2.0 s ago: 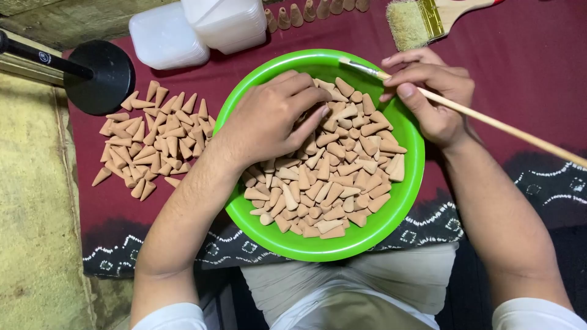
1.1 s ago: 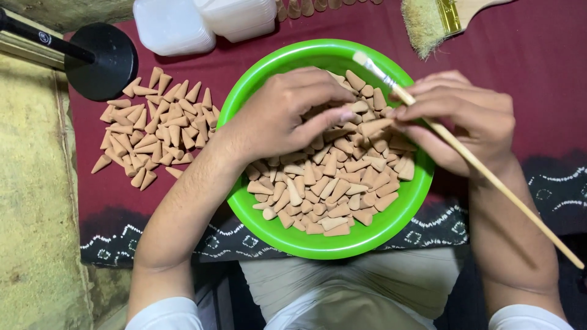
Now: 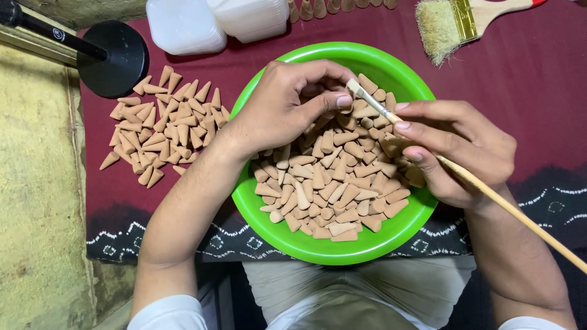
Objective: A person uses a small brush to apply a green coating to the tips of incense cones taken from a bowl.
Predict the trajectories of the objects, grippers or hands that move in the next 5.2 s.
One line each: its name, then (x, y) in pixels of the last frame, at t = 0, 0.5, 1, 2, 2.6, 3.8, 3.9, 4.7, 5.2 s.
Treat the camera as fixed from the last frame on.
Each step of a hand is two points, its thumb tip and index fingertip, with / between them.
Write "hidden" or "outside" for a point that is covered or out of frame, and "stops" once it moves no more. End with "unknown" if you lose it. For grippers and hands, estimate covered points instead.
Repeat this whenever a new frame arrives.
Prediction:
thin wooden paintbrush: (472, 180) (476, 172) (482, 172) (487, 167) (495, 180) (490, 168) (491, 173) (485, 174) (486, 174)
tan incense cone: (348, 101) (346, 96) (345, 96) (342, 101) (346, 103) (346, 106) (346, 106) (345, 111) (344, 112)
left hand: (351, 97)/(357, 85) (351, 100)/(358, 82) (347, 95)/(357, 80) (351, 106)/(357, 90) (349, 104)/(359, 85) (350, 101)/(355, 91) (350, 102)/(355, 91) (354, 119)/(356, 99) (353, 122)/(353, 103)
right hand: (411, 148)/(399, 125) (415, 144)/(408, 139) (410, 145)/(400, 139) (416, 156)/(406, 147) (425, 147)/(411, 145) (429, 154)/(416, 146) (429, 148)/(417, 144) (434, 144)/(414, 147) (434, 148)/(416, 149)

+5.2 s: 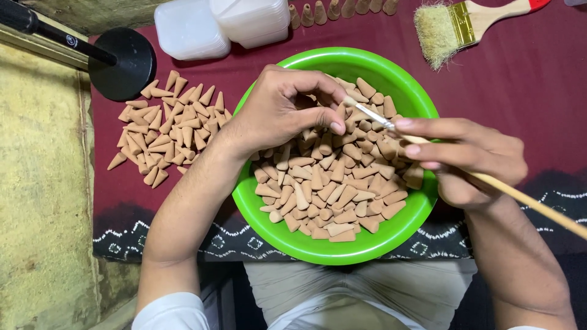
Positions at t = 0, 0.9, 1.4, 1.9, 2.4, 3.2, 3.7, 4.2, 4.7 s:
thin wooden paintbrush: (479, 175) (483, 172) (488, 166) (483, 170) (482, 165) (485, 171) (477, 160) (484, 166) (484, 158)
left hand: (349, 124)/(349, 105) (347, 111)/(355, 92) (341, 102)/(349, 70) (345, 114)/(358, 89) (352, 129)/(347, 115) (349, 125)/(349, 109) (344, 103)/(353, 86) (343, 105)/(356, 84) (340, 104)/(357, 79)
right hand: (428, 149)/(411, 150) (430, 150)/(415, 151) (435, 145)/(421, 144) (433, 150)/(415, 148) (427, 143)/(414, 149) (432, 155)/(415, 153) (427, 132)/(413, 140) (431, 146)/(419, 144) (434, 154)/(416, 148)

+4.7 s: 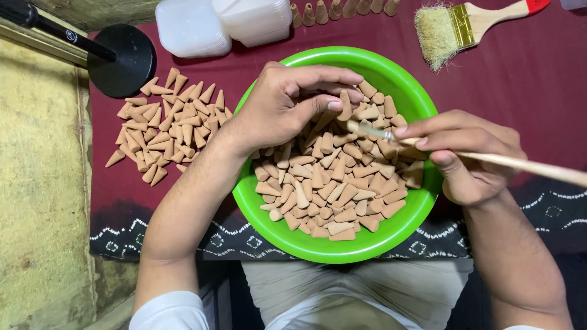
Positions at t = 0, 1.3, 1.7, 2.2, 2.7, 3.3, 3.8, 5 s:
thin wooden paintbrush: (486, 158) (487, 170) (486, 165) (487, 169) (489, 162) stops
tan incense cone: (345, 106) (345, 118) (343, 120) (345, 118) (346, 113) (347, 108) (345, 110) (345, 122)
left hand: (344, 102)/(361, 79) (353, 129)/(351, 111) (355, 128)/(349, 118) (351, 124)/(351, 110) (349, 111)/(358, 97) (342, 103)/(360, 72) (342, 102)/(362, 72) (350, 131)/(356, 110)
right hand: (437, 153)/(419, 148) (433, 159)/(417, 153) (429, 163)/(415, 153) (431, 143)/(418, 153) (439, 150)/(426, 145) (427, 151)/(415, 144) (425, 153)/(413, 143) (433, 163)/(416, 151)

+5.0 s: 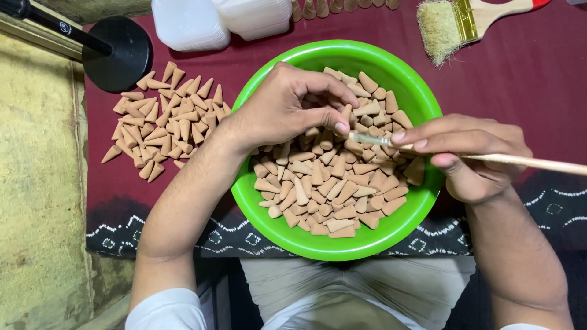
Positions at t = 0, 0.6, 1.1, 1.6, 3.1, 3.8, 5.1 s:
thin wooden paintbrush: (488, 158) (485, 165) (485, 158) (486, 160) (515, 89) (522, 84) (517, 75)
tan incense cone: (346, 117) (345, 110) (343, 104) (344, 105) (318, 70) (252, 40) hidden
left hand: (351, 127)/(357, 105) (351, 112)/(362, 92) (349, 103)/(360, 86) (349, 101)/(364, 84) (327, 64)/(330, 55) (246, 23)/(248, 10) (288, 153)/(303, 157)
right hand: (435, 159)/(418, 147) (435, 141)/(419, 144) (429, 135)/(420, 136) (431, 144)/(418, 141) (444, 51)/(435, 50) (434, 54)/(428, 53) (428, 53)/(422, 54)

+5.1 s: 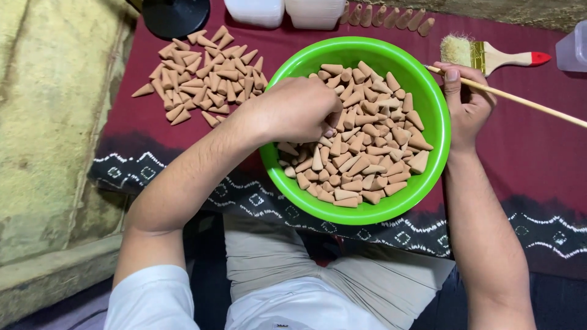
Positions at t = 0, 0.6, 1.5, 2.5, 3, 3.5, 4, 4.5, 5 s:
thin wooden paintbrush: (514, 98) (503, 89) (498, 92) (500, 93) (502, 91) (499, 92) (496, 91) stops
left hand: (316, 122)/(326, 130) (332, 123)/(328, 104) (362, 61)/(372, 41) (365, 131)/(382, 115) (363, 119)/(378, 116) (380, 78)/(374, 72) (365, 70)/(379, 60) (361, 89)/(359, 87) (382, 47)/(381, 54)
right hand: (449, 67)/(443, 68) (450, 66)/(443, 71) (463, 69)/(457, 71) (453, 69)/(447, 73) (452, 69)/(446, 72) (452, 69)/(446, 74) (452, 71)/(446, 76) (452, 70)/(447, 75) (474, 73)/(471, 72)

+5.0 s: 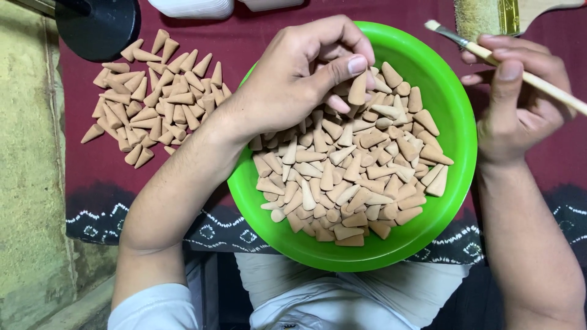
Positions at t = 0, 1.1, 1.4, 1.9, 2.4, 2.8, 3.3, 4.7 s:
thin wooden paintbrush: (537, 82) (495, 159) (495, 155) (504, 153) (521, 53) (529, 39) (520, 48) (523, 46)
tan incense cone: (359, 88) (365, 96) (363, 100) (350, 78) (339, 55) (335, 34) (343, 42) (341, 43)
left hand: (367, 59)/(367, 67) (362, 113)/(386, 80) (362, 115)/(385, 86) (349, 82)/(371, 61) (340, 52)/(364, 25) (333, 39)/(349, 5) (338, 53)/(357, 23) (332, 48)/(353, 22)
right hand: (509, 60)/(502, 53) (433, 146)/(440, 138) (435, 135)/(438, 129) (425, 111)/(427, 96) (381, 47)/(394, 26) (405, 23)/(403, 11) (414, 44)/(413, 45) (399, 63)/(397, 66)

